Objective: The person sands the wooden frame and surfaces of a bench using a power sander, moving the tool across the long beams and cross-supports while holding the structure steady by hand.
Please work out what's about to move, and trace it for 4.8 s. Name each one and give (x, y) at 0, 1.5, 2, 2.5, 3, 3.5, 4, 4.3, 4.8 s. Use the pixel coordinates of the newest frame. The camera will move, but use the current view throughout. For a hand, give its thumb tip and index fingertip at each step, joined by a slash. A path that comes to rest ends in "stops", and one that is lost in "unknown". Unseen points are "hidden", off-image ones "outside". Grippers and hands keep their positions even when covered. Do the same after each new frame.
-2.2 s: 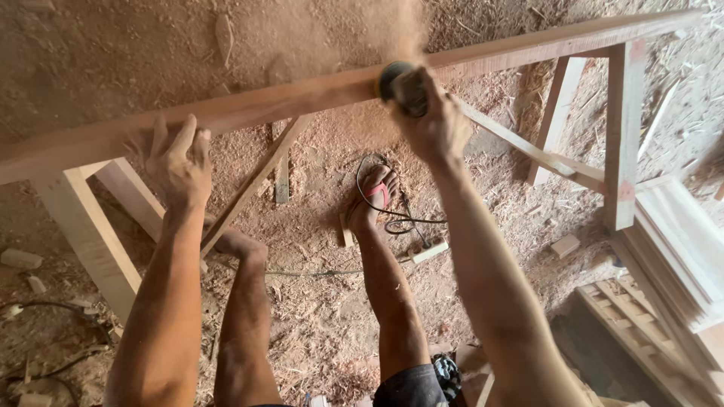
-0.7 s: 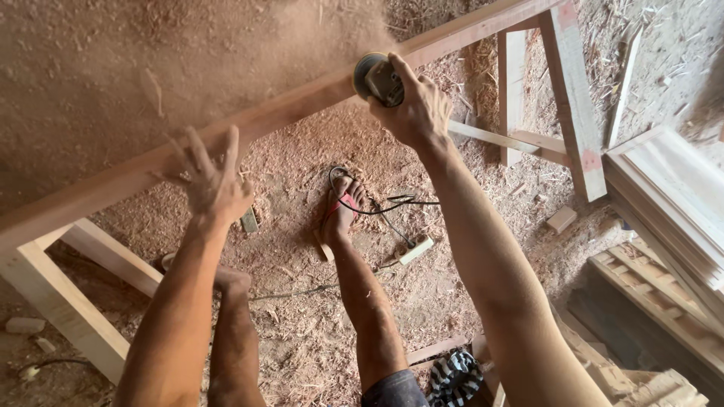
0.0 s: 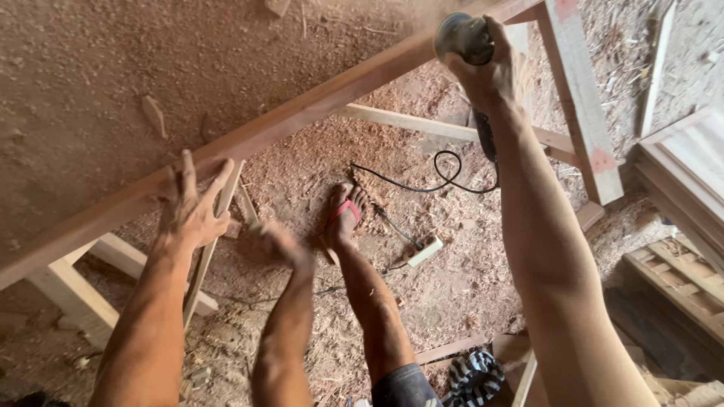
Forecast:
power sander with yellow-edged disc: (473, 47) (513, 27) outside outside (523, 20) outside (452, 63) (527, 111) (582, 50)
left hand: (226, 222)/(223, 162) (368, 140)/(316, 87) (376, 124)/(312, 93) (367, 124)/(313, 111) (442, 137)/(401, 100) (524, 138)/(501, 132) (497, 116)/(476, 109) (526, 173)/(512, 163) (536, 128)/(537, 109)
right hand: (454, 62)/(474, 28) (500, 42)/outside outside outside (516, 32)/outside outside (439, 74)/(461, 15) (536, 105)/(554, 89) (612, 40)/(649, 24)

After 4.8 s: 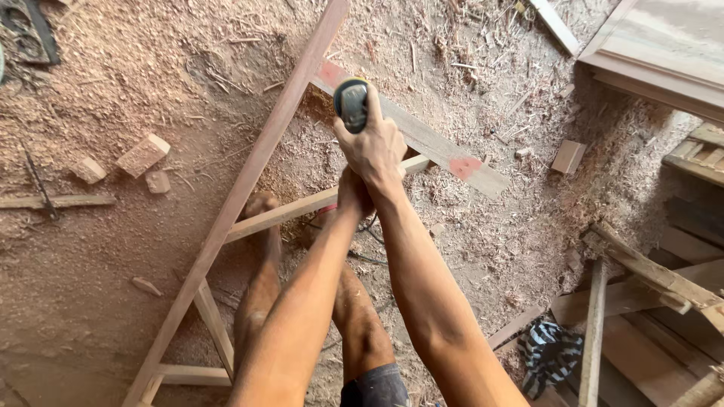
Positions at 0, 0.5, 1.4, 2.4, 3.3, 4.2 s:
power sander with yellow-edged disc: (355, 113) (340, 94) (342, 98) (362, 109) (488, 194) (497, 201)
left hand: (383, 172)/(377, 154) (369, 158)/(365, 135) (357, 144)/(363, 137) (362, 151)/(381, 148) (467, 250)/(459, 246) (477, 243)/(484, 245)
right hand: (340, 124)/(369, 85) (323, 101)/(349, 59) (327, 106)/(357, 64) (351, 118)/(380, 80) (484, 182)/(533, 170) (494, 197)/(536, 186)

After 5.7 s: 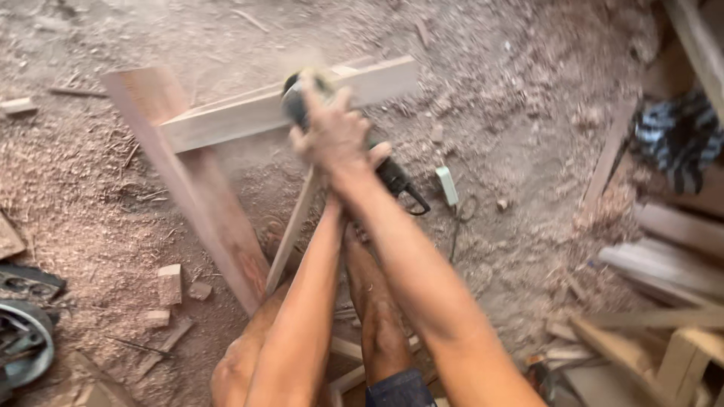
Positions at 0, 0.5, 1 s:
power sander with yellow-edged disc: (317, 113) (452, 211) (447, 202)
left hand: (382, 147)/(363, 126) (437, 275)/(423, 228) (436, 270)/(427, 222)
right hand: (294, 129)/(305, 69) (457, 203)/(465, 199) (460, 188)/(449, 187)

